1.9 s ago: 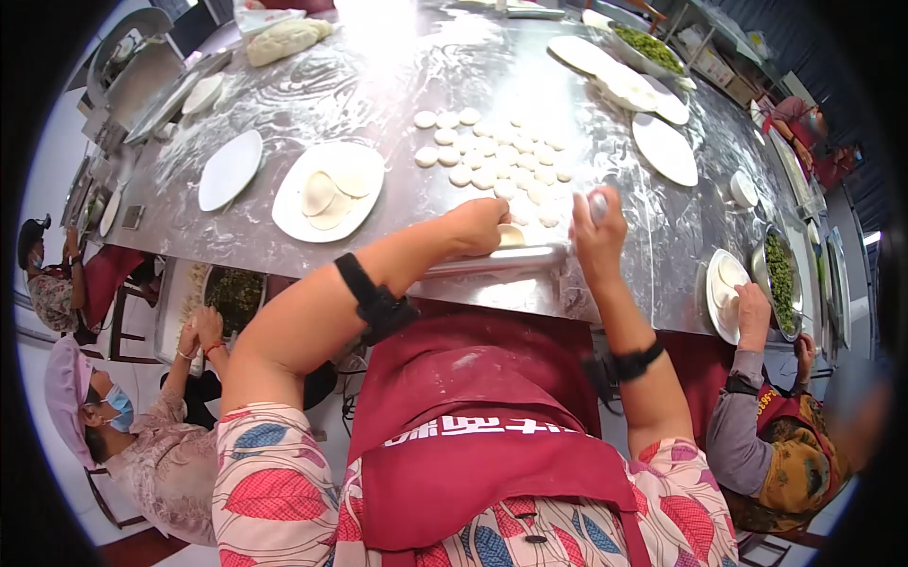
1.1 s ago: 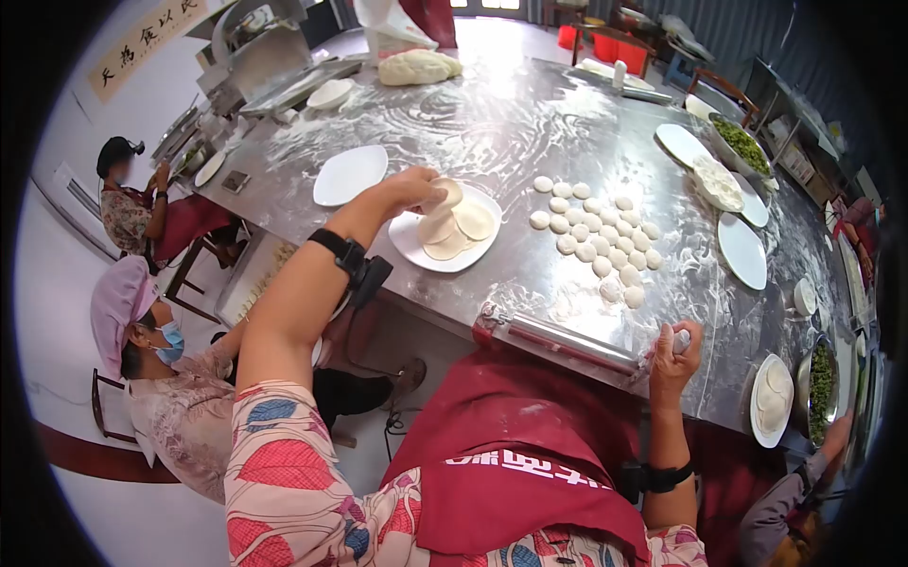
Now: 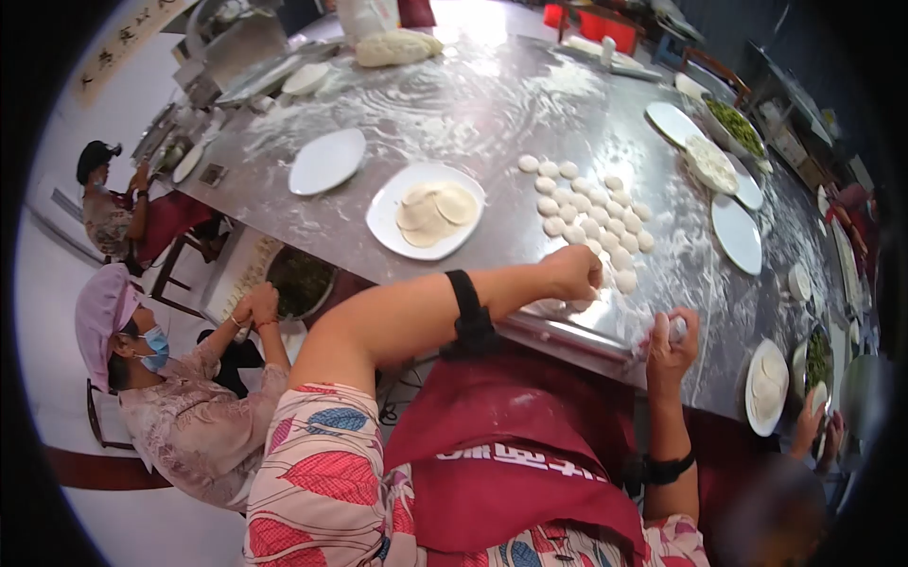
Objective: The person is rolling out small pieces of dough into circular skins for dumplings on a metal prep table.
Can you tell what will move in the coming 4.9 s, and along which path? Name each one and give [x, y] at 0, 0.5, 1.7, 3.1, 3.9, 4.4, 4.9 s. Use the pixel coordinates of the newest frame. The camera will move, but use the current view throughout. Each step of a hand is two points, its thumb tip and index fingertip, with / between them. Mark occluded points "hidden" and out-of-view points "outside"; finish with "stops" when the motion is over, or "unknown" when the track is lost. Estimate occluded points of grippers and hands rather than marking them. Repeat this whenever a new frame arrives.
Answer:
steel dough roller with handle: [570, 333] [584, 324] [573, 333] [581, 333] [586, 311] [582, 307] [558, 335]
round piece of dough: hidden hidden [587, 310] [597, 312] hidden hidden [528, 262]
left hand: [586, 288]/[585, 278] [587, 297]/[586, 293] [583, 296]/[582, 291] [599, 297]/[594, 294] [599, 292]/[595, 288] [594, 290]/[587, 286] [524, 261]/[527, 253]
right hand: [659, 315]/[668, 316] [656, 289]/[665, 293] [658, 307]/[667, 308] [658, 306]/[670, 307] [653, 268]/[665, 268] [654, 256]/[665, 254] [658, 317]/[667, 320]

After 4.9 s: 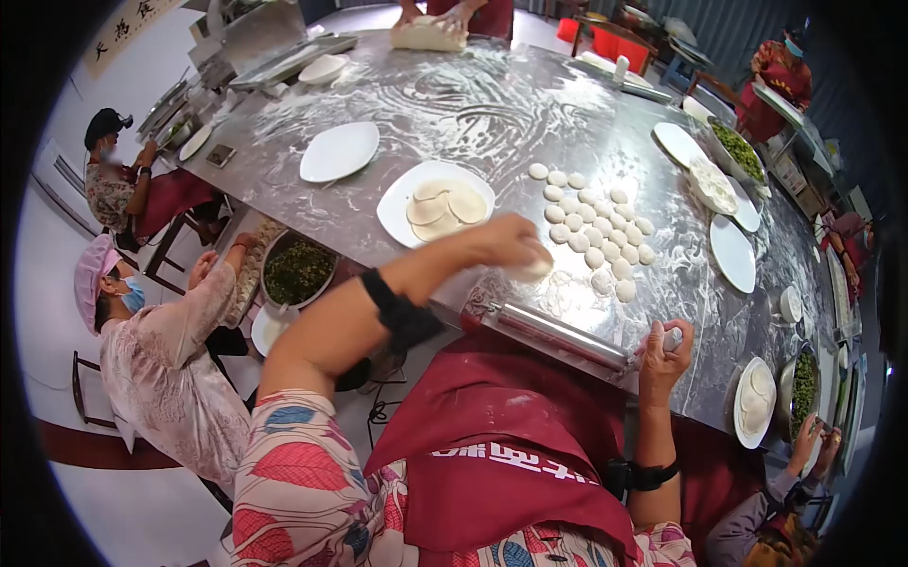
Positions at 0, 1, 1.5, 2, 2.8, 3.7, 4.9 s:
steel dough roller with handle: [559, 336] [576, 342] [576, 342] [575, 343] [579, 318] stops
round piece of dough: [533, 264] [441, 208] stops
round piece of dough: [602, 282] [611, 279] [604, 289] [608, 289] hidden [595, 303] [601, 301]
left hand: [532, 262]/[535, 254] [596, 294]/[604, 276] [588, 292]/[594, 284] [603, 293]/[609, 278] [593, 302]/[591, 299] stops

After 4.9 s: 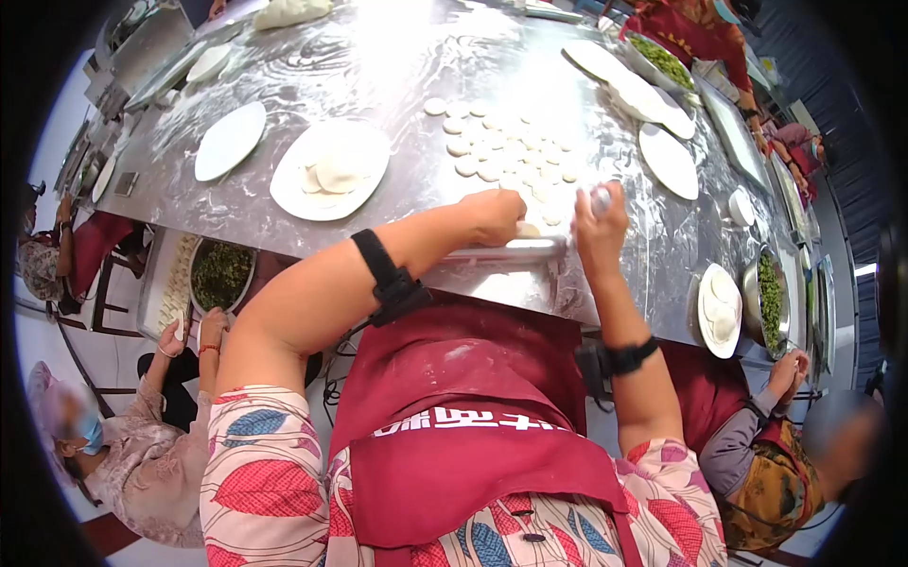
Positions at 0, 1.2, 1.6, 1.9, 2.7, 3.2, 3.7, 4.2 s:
steel dough roller with handle: [504, 252] [505, 270] [484, 278] [487, 275] [505, 281] [500, 271] [494, 257] [493, 251]
round piece of dough: [525, 231] [523, 238] [358, 157] [339, 172] stops
round piece of dough: [552, 217] [552, 217] [552, 217] [552, 217] [526, 240] [512, 244] [507, 235] [510, 232]
left hand: [515, 231]/[509, 228] [512, 240]/[509, 230] [361, 149]/[365, 138] [381, 102]/[381, 95] [531, 234]/[535, 223] [501, 230]/[501, 228] stops
right hand: [583, 192]/[593, 198] [590, 224]/[600, 225] [592, 240]/[603, 244] [592, 245]/[603, 244] [591, 246]/[604, 248] [589, 230]/[601, 232] [585, 210]/[597, 209] [583, 201]/[595, 200]

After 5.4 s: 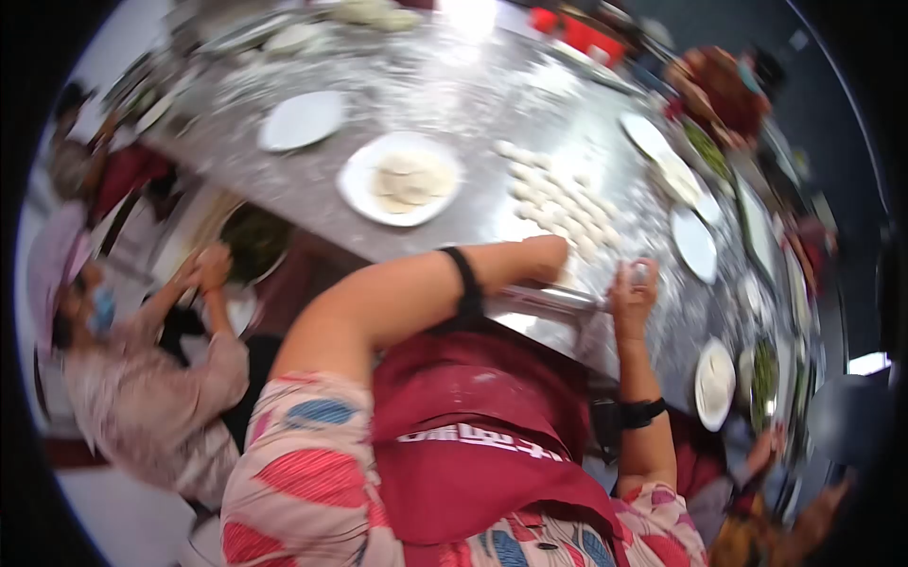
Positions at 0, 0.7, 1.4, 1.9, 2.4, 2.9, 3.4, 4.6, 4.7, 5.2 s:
steel dough roller with handle: [542, 298] [538, 321] [553, 287] [546, 284] [528, 315] [534, 313] [537, 311] [544, 303] [550, 289] [550, 289]
round piece of dough: hidden [567, 291] hidden hidden [485, 212] [441, 184] stops
round piece of dough: [505, 149] [505, 149] [505, 149] [505, 149] [505, 149] [505, 149] [525, 174] [557, 291] hidden hidden
left hand: [559, 280]/[555, 271] [554, 282]/[555, 275] [565, 276]/[562, 272] [563, 277]/[556, 271] [486, 209]/[485, 205] [486, 142]/[491, 131] [525, 188]/[520, 175] [556, 281]/[551, 276] [561, 278]/[557, 274] [561, 272]/[557, 272]
right hand: [622, 268]/[630, 265] [620, 302]/[632, 302] [620, 249]/[634, 250] [617, 247]/[630, 247] [622, 309]/[632, 312] [625, 307]/[635, 308] [623, 305]/[635, 305] [620, 279]/[634, 280] [619, 254]/[633, 255] [620, 257]/[635, 255]

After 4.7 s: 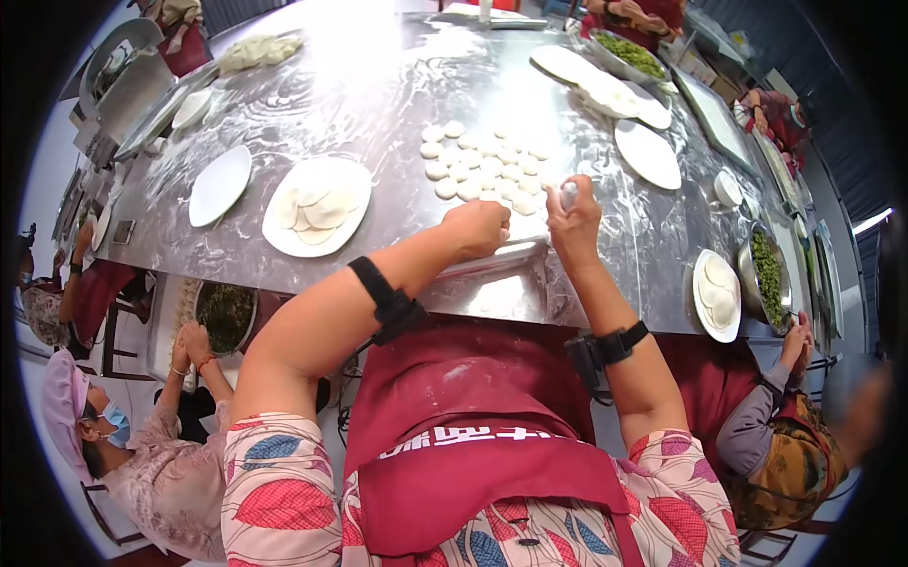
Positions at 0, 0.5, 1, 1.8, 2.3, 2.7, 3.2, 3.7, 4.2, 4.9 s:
steel dough roller with handle: [491, 258] [491, 258] [494, 258] [487, 298] [485, 298] [487, 284] [489, 285] [489, 279] [469, 294] [477, 293]
round piece of dough: hidden hidden hidden [507, 255] [508, 257] [504, 254] [507, 254] [512, 254] [325, 202] [327, 195]
left hand: [500, 243]/[495, 239] [497, 237]/[495, 238] [498, 247]/[496, 242] [496, 242]/[492, 238] [496, 249]/[494, 244] [497, 249]/[491, 244] [502, 245]/[501, 238] [501, 249]/[495, 240] [335, 176]/[334, 164] [457, 188]/[430, 173]
right hand: [553, 197]/[569, 192] [555, 199]/[571, 191] [556, 202]/[573, 195] [568, 249]/[584, 243] [569, 247]/[585, 242] [567, 229]/[582, 223] [565, 232]/[582, 225] [565, 224]/[579, 214] [572, 253]/[587, 251] [572, 247]/[576, 248]

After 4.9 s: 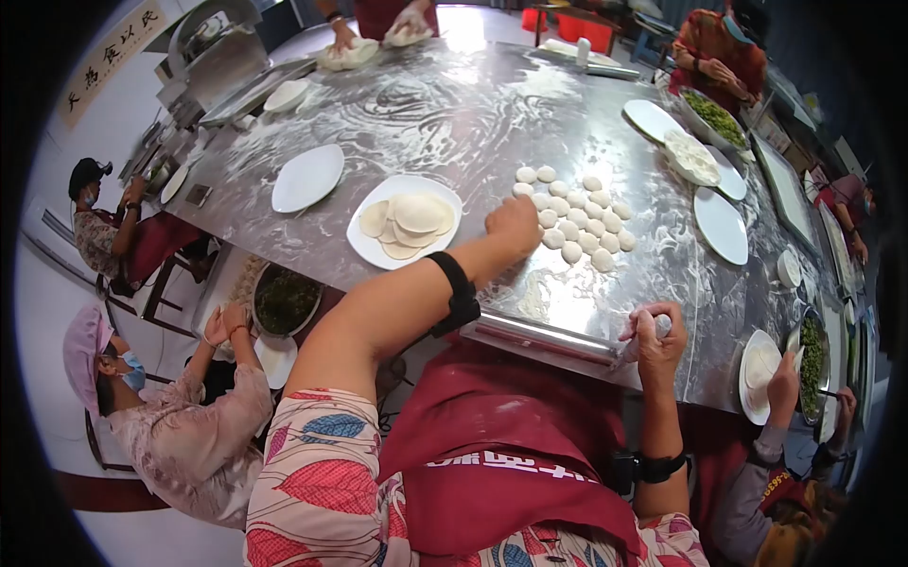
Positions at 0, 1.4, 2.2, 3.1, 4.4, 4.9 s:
steel dough roller with handle: [545, 339] [570, 313] [568, 311] [555, 325] [553, 346] [555, 348]
round piece of dough: [536, 231] hidden hidden [573, 306] [575, 311] [573, 318]
left hand: [542, 233]/[519, 213] [573, 295]/[568, 289] [569, 299]/[567, 295] stops
right hand: [642, 311]/[645, 313] [637, 269]/[646, 275] [635, 263]/[647, 267] [637, 288]/[651, 290] [636, 313]/[652, 314] [636, 313]/[651, 312]

